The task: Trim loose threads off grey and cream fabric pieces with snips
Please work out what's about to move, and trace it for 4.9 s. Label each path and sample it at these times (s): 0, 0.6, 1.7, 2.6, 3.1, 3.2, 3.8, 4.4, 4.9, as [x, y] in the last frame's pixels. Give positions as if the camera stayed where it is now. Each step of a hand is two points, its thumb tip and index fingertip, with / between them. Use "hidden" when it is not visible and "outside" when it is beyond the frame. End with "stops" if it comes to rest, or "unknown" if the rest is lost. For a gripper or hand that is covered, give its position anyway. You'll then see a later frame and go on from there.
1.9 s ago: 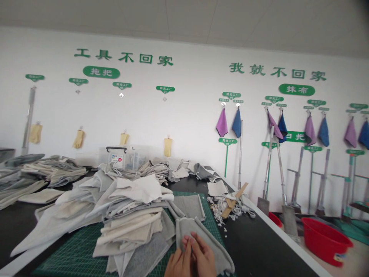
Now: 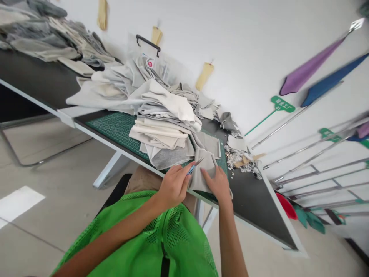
small blue-handled metal snips: [193, 168] [190, 168] [192, 171] [194, 169] [193, 170] [193, 171] [221, 131] [215, 139] [214, 141]
grey fabric piece with curled edges: [206, 173] [250, 140] [156, 97] [179, 100] stops
left hand: [189, 179]/[194, 163] [187, 177]/[193, 165] [189, 180]/[195, 168] [190, 181]/[197, 169] [189, 179]/[195, 169] [188, 179]/[194, 170] [221, 135]/[223, 132] [211, 145]/[213, 140] [211, 146]/[213, 142]
right hand: [206, 171]/[217, 165] [251, 146]/[251, 135] [161, 105]/[162, 104] [204, 147]/[204, 143] [225, 139]/[224, 137] [223, 143]/[224, 141] [230, 138]/[215, 141] [217, 135]/[212, 136] [215, 138]/[212, 138]

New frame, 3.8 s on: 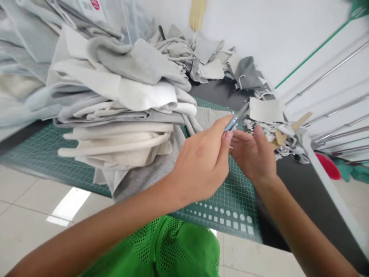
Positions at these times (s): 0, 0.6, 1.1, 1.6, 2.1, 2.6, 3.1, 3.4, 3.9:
small blue-handled metal snips: [234, 121] [226, 120] [224, 124] [221, 128] [221, 131] stops
left hand: [233, 135]/[240, 120] [219, 132]/[222, 122] [220, 135]/[223, 124] [221, 134]/[219, 123] [222, 137]/[219, 129] [222, 137]/[219, 130] [220, 138]/[219, 129] stops
right hand: [258, 125]/[223, 132] [229, 114]/[220, 116] [226, 120]/[220, 120] [223, 121]/[218, 123] [219, 125]/[221, 127] [221, 126]/[224, 130] unknown

